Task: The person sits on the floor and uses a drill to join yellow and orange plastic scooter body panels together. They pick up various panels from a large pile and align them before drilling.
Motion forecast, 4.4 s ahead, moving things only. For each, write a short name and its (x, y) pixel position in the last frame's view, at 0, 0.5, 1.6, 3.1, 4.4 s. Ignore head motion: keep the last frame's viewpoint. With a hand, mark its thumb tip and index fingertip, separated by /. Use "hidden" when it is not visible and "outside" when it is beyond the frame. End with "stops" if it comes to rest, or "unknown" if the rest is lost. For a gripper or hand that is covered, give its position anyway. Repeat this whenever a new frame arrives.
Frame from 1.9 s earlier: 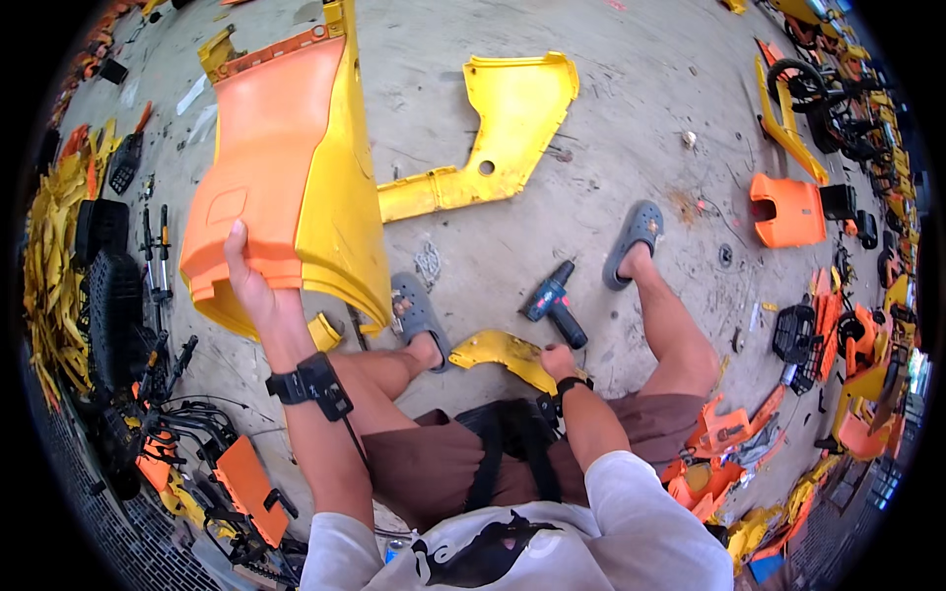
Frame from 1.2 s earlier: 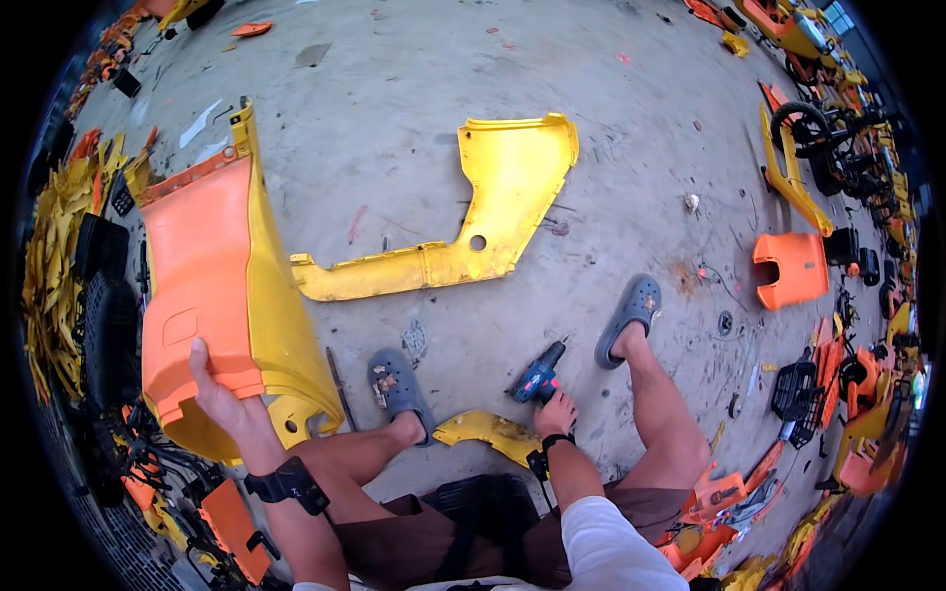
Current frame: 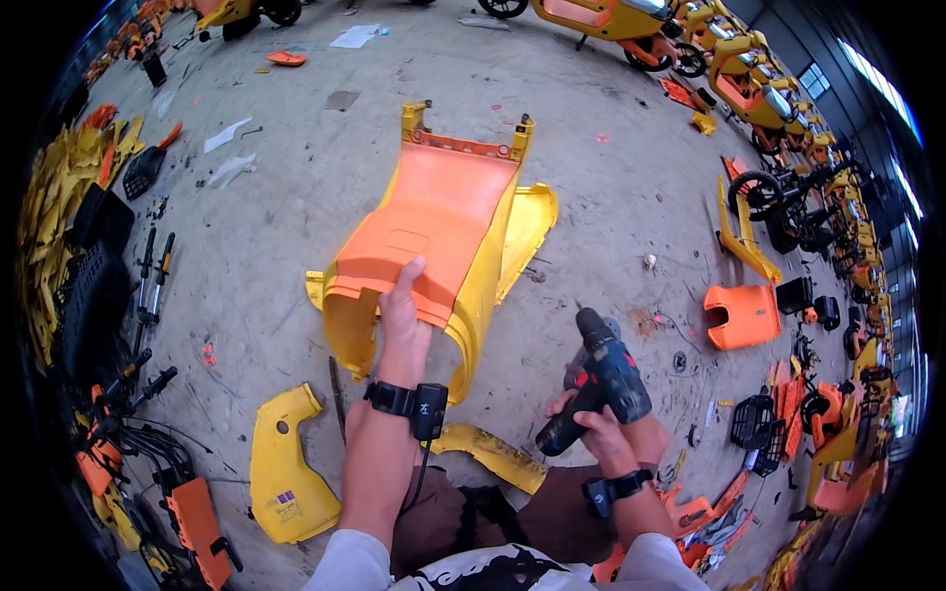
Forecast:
cordless drill: (606, 377) (629, 450) (681, 450) (626, 331) (593, 476)
orange scooter panel with yellow side: (432, 229) (502, 254) (521, 327) (518, 320) (519, 302)
yellow scooter side panel: (477, 303) (525, 332) (512, 403) (493, 396) (519, 371)
left hand: (421, 261)/(407, 243) (466, 293)/(463, 272) (454, 371)/(457, 334) (451, 317)/(447, 303) (495, 310)/(486, 315)
right hand: (578, 409)/(570, 377) (596, 466)/(601, 445) (657, 454)/(660, 426) (623, 357)/(645, 340) (584, 475)/(569, 482)

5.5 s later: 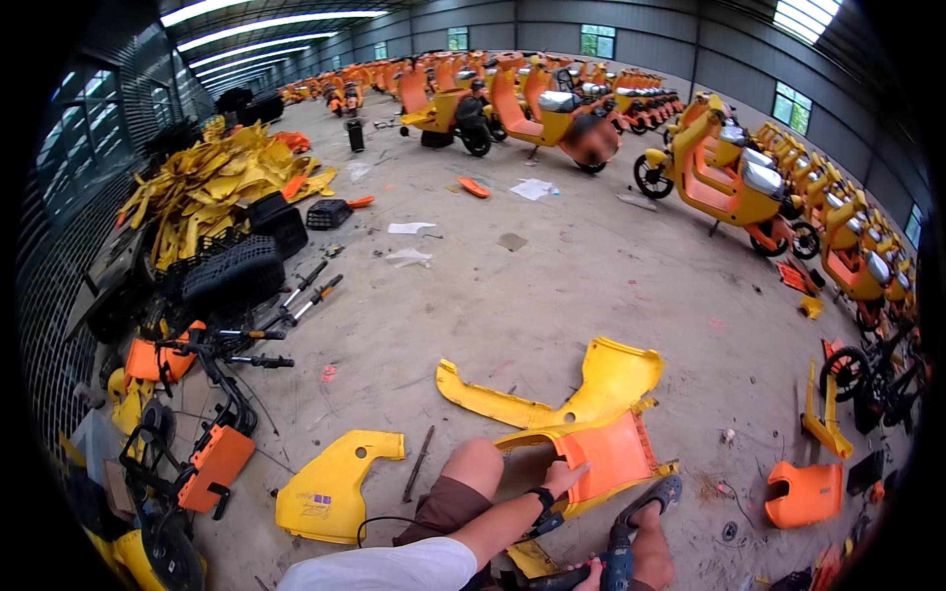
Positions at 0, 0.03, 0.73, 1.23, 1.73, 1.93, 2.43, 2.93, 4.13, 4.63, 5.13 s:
cordless drill: (615, 561) (616, 564) (618, 570) (614, 570) (594, 565) (591, 561) (597, 501) (624, 493) (685, 547) (611, 574) (613, 545)
orange scooter panel with yellow side: (603, 455) (608, 455) (613, 457) (606, 454) (598, 433) (607, 425) (598, 417) (601, 413) (616, 401) (571, 442) (542, 417)
yellow scooter side panel: (599, 498) (602, 497) (597, 502) (598, 496) (565, 481) (580, 477) (582, 484) (589, 484) (651, 464) (633, 430) (616, 413)
left hand: (593, 464)/(578, 472) (594, 465)/(580, 473) (598, 491)/(597, 491) (587, 470)/(587, 465) (583, 417)/(579, 414) (589, 423)/(595, 415) (602, 435)/(607, 427) (516, 447)/(506, 415) (551, 388)/(546, 395) (512, 448)/(532, 462) (496, 481)/(506, 478)
right hand: (596, 561)/(585, 564) (598, 561)/(586, 564) (606, 561)/(600, 556) (601, 561)/(595, 560) (573, 559)/(571, 559) (568, 555)/(568, 556) (565, 496)/(594, 507) (598, 495)/(612, 500) (654, 551)/(659, 543) (580, 574)/(582, 572) (584, 555)/(589, 552)

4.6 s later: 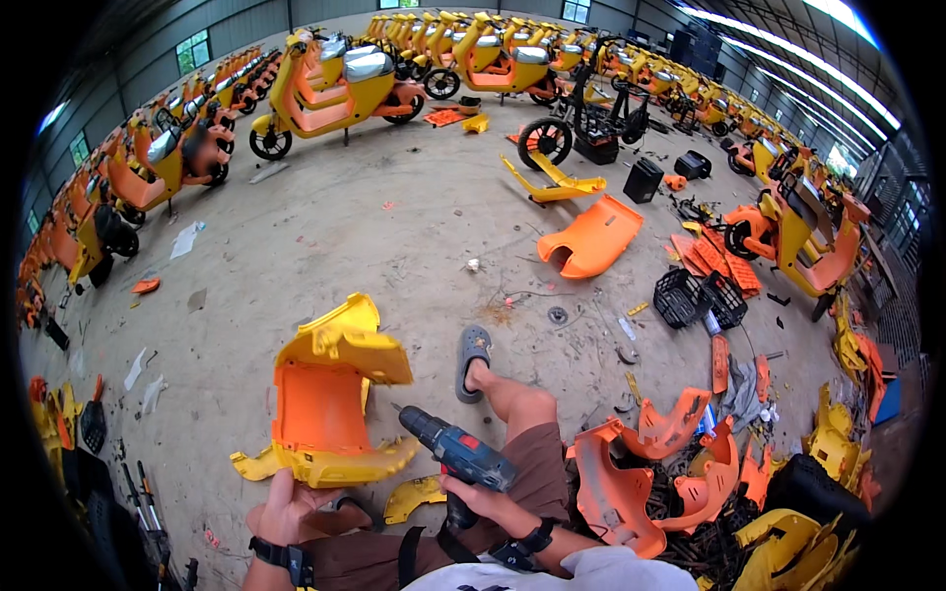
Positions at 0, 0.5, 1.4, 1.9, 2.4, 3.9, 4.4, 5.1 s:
cordless drill: (461, 454) (440, 434) (403, 373) (399, 371) (405, 370) (408, 376) (410, 380) (420, 379)
orange scooter panel with yellow side: (319, 408) (292, 411) (315, 400) (320, 400) (323, 399) stops
yellow scooter side panel: (347, 353) (327, 355) (389, 367) (402, 370) (407, 368) (425, 392) (410, 389) (421, 383)
left hand: (292, 455)/(316, 448) (322, 484)/(326, 474) (358, 487)/(334, 466) (367, 490)/(343, 467) (369, 490)/(342, 466) (341, 468)/(326, 448) (343, 465)/(320, 444) (349, 466)/(326, 444)
right hand: (440, 478)/(442, 475) (434, 461)/(435, 456) (392, 395)/(396, 391) (391, 393)/(391, 388) (397, 392)/(397, 386) (404, 402)/(403, 399) (402, 403)/(403, 396) (411, 403)/(413, 400)

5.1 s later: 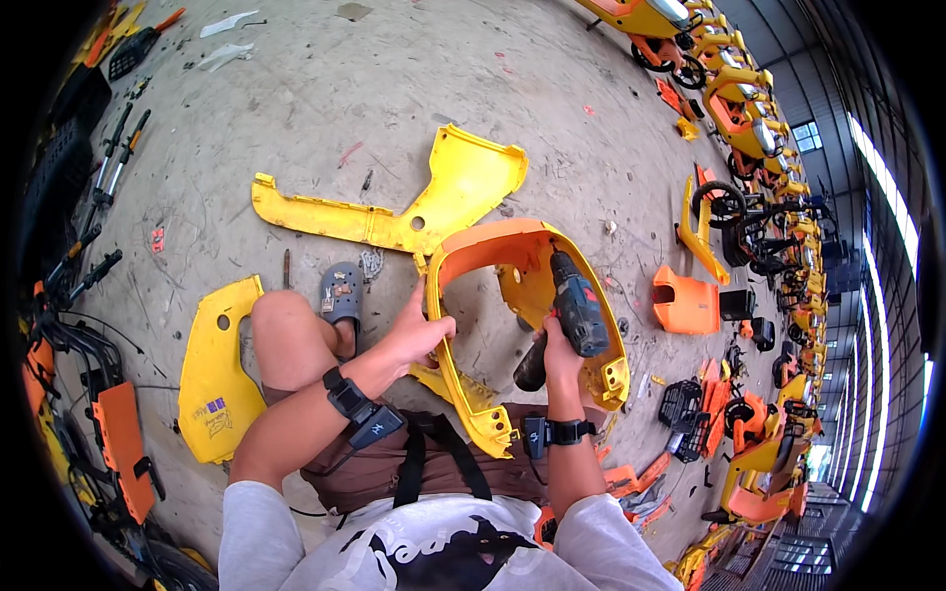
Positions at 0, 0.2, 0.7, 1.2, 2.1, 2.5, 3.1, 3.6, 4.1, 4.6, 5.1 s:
cordless drill: (576, 309) (575, 308) (578, 298) (577, 288) (584, 289) (586, 294) (583, 314) (557, 345) (549, 301) (522, 283) (527, 273)
orange scooter panel with yellow side: (492, 245) (492, 246) (485, 242) (484, 241) (489, 241) (486, 242) (489, 247) (482, 235) (467, 215) (456, 209) (456, 198)
yellow scooter side panel: (609, 332) (609, 335) (612, 331) (613, 330) (618, 335) (617, 338) (608, 324) (582, 296) (580, 252) (570, 252) (566, 216)
left hand: (453, 331)/(429, 276) (450, 331)/(425, 276) (446, 330)/(429, 274) (445, 331)/(422, 275) (454, 333)/(431, 276) (455, 332)/(433, 277) (451, 333)/(432, 276) (434, 325)/(415, 268) (436, 305)/(414, 259) (409, 292)/(394, 254) (401, 272)/(402, 247)
right hand: (548, 318)/(548, 315) (547, 316)/(548, 313) (550, 303)/(550, 301) (546, 293)/(543, 295) (553, 297)/(553, 298) (556, 303)/(555, 303) (553, 323)/(555, 316) (533, 357)/(537, 352) (524, 312)/(527, 305) (501, 293)/(503, 289) (504, 279)/(504, 277)

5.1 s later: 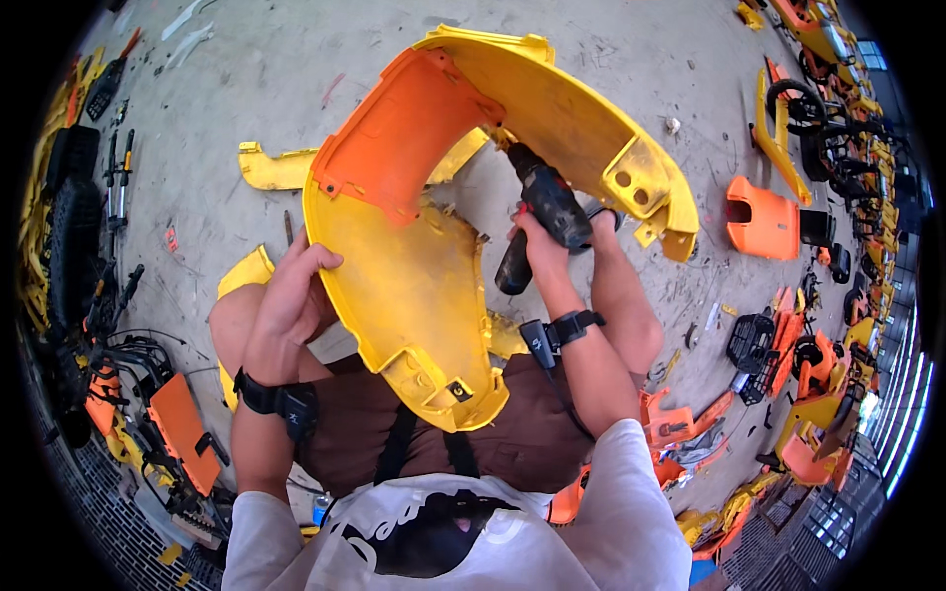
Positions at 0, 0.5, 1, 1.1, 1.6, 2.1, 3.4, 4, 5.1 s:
cordless drill: (548, 204) (547, 185) (545, 183) (545, 183) (547, 178) (549, 180) (563, 187) (570, 204) (529, 248)
orange scooter panel with yellow side: (405, 133) (405, 135) (406, 131) (406, 131) (406, 133) (407, 132) (432, 142) (435, 151) (420, 136)
yellow scooter side panel: (579, 130) (584, 138) (582, 133) (582, 133) (579, 131) (583, 132) (616, 173) (613, 189) (588, 157)
left hand: (337, 257)/(347, 215) (332, 259)/(344, 221) (331, 259)/(343, 214) (333, 258)/(344, 214) (331, 262)/(340, 216) (333, 261)/(341, 217) (359, 267)/(354, 214) (367, 276)/(354, 215) (365, 259)/(362, 206)
right hand: (518, 215)/(519, 211) (514, 201)/(516, 195) (514, 200)/(516, 194) (514, 201)/(517, 195) (518, 195)/(518, 194) (518, 199)/(520, 199) (534, 205)/(536, 202) (547, 222)/(549, 218) (518, 269)/(524, 254)

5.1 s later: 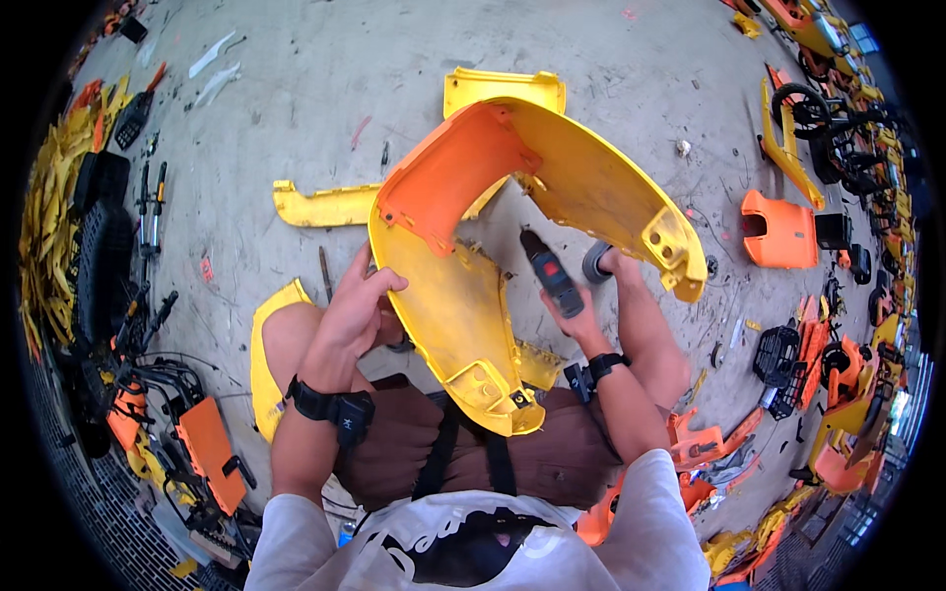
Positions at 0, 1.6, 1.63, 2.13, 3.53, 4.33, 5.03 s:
cordless drill: (553, 276) (532, 341) stops
orange scooter panel with yellow side: (448, 173) (407, 171) (406, 174) (412, 205) (413, 220) (435, 220) (272, 127)
yellow scooter side panel: (599, 185) (523, 119) (521, 119) (516, 170) (601, 148) (734, 355) (730, 377)
left hand: (401, 284)/(398, 237) (375, 263)/(358, 228) (369, 259)/(349, 226) (419, 176)/(403, 147) (400, 195)/(411, 172) (396, 191)/(404, 159) (233, 134)/(212, 111)
right hand: (543, 296)/(549, 283) (608, 161)/(622, 77) (611, 162)/(616, 86) (649, 228)/(617, 173) (728, 195)/(733, 164) (721, 418)/(720, 409) (737, 413)/(730, 392)

